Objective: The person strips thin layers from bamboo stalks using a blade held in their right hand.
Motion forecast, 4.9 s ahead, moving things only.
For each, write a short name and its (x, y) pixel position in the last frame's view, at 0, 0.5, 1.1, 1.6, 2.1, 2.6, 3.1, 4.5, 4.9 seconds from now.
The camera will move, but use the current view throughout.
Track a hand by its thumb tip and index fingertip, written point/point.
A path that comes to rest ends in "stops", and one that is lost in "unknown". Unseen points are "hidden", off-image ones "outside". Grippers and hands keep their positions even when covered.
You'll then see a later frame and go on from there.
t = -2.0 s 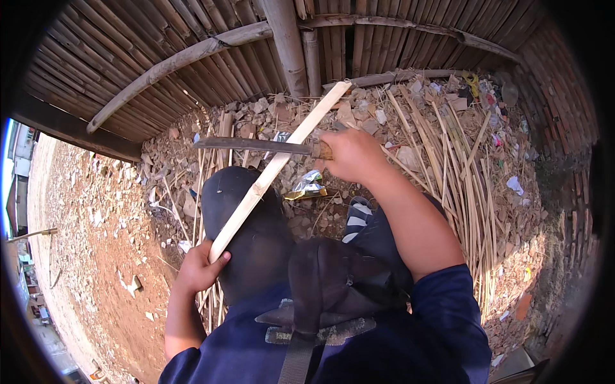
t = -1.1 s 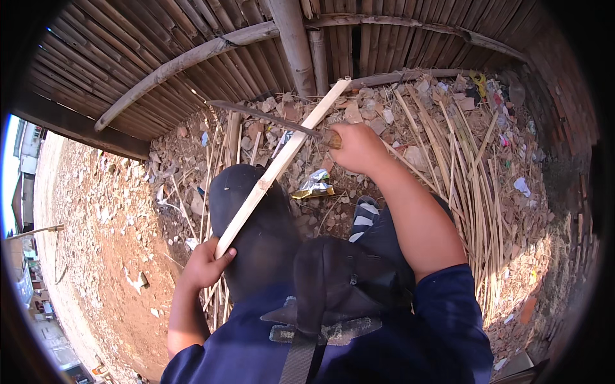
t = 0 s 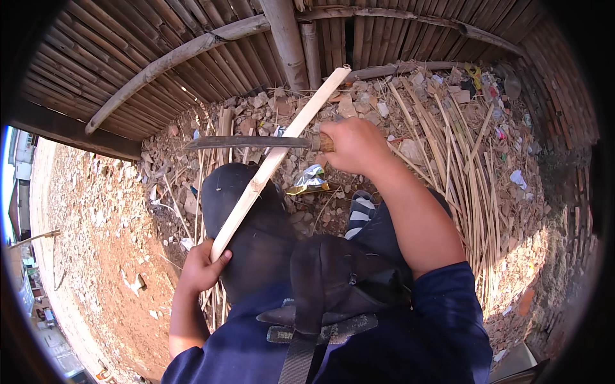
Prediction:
pale split bamboo strip: (274, 161) (272, 163) (270, 158) (271, 157) (277, 158) (277, 157) (272, 146) (367, 33) (328, 33)
machete with wooden handle: (264, 142) (266, 149) (282, 116) (281, 117) (297, 106) (319, 77) (371, 71) (413, 30) (386, 23)
left hand: (231, 253)/(219, 255) (231, 252)/(220, 254) (231, 251)/(220, 255) (230, 251)/(221, 253) (232, 250)/(221, 252) (230, 247)/(225, 253) (229, 247)/(222, 249) (330, 128)/(327, 124) (346, 132)/(338, 124)
right hand: (332, 152)/(327, 136) (332, 153)/(336, 143) (342, 141)/(337, 125) (339, 147)/(338, 134) (353, 137)/(348, 120) (347, 125)/(352, 116) (380, 110)/(384, 103) (371, 93)/(375, 84) (348, 94)/(358, 87)

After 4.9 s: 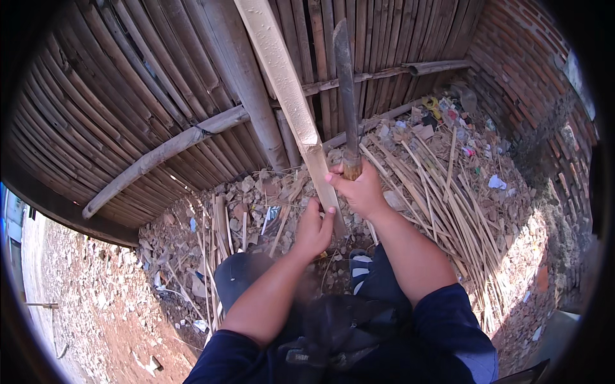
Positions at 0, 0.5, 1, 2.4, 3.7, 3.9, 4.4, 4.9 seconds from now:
pale split bamboo strip: (301, 123) (266, 180) (251, 234) (254, 239) (267, 245) (268, 240) (264, 241) (262, 238)
machete with wooden handle: (348, 104) (283, 142) (250, 209) (249, 233) (289, 175) (259, 212) (253, 232) (257, 227)
left hand: (332, 208)/(324, 201) (182, 209)/(151, 190) (172, 246)/(166, 221) (235, 325)/(231, 334) (239, 329)/(233, 336) (241, 330)/(234, 336) (241, 329)/(238, 340) (241, 323)/(242, 335)
right hand: (328, 176)/(335, 167) (319, 203)/(320, 186) (310, 230)/(308, 214) (308, 237)/(300, 230) (328, 203)/(324, 190) (318, 226)/(310, 210) (310, 235)/(299, 224) (313, 226)/(304, 218)

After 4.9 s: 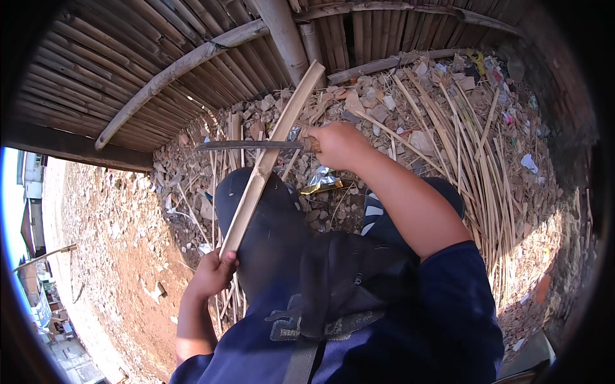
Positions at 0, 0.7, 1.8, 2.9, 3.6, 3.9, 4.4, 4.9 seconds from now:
pale split bamboo strip: (268, 158) (271, 167) (280, 163) (294, 160) (288, 163) (286, 164) (289, 164) (293, 162)
machete with wooden handle: (261, 145) (267, 140) (265, 158) (319, 100) (278, 157) (291, 118) (282, 148) (296, 134)
right hand: (325, 149)/(316, 140) (327, 147)/(322, 137) (329, 154)/(319, 145) (371, 125)/(364, 116) (344, 150)/(338, 137) (352, 135)/(345, 124) (353, 142)/(342, 131) (361, 136)/(350, 123)

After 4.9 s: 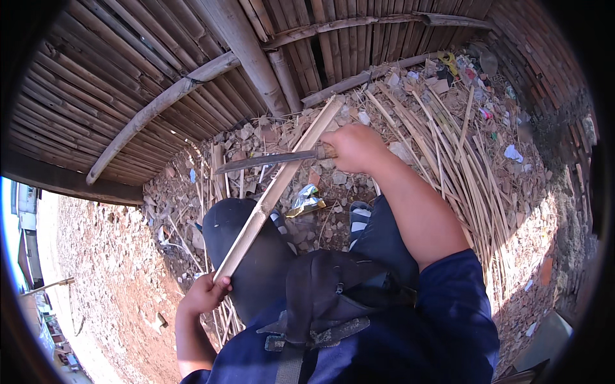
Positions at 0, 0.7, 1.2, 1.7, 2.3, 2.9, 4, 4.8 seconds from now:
pale split bamboo strip: (279, 185) (274, 179) (270, 176) (269, 177) (270, 181) (272, 180) (274, 179) (259, 189)
machete with wooden handle: (279, 158) (296, 90) (271, 142) (258, 159) (265, 164) (287, 121) (258, 155) (277, 126)
left hand: (230, 277)/(228, 289) (228, 275)/(230, 289) (226, 274)/(230, 288) (227, 275)/(230, 290) (227, 272)/(230, 287) (228, 272)/(232, 287) (227, 272)/(231, 287) (243, 284)/(218, 280)
right hand: (341, 155)/(330, 144) (349, 127)/(350, 107) (332, 152)/(322, 133) (327, 159)/(317, 148) (328, 164)/(316, 149) (339, 151)/(333, 140) (326, 155)/(319, 143) (339, 143)/(331, 125)

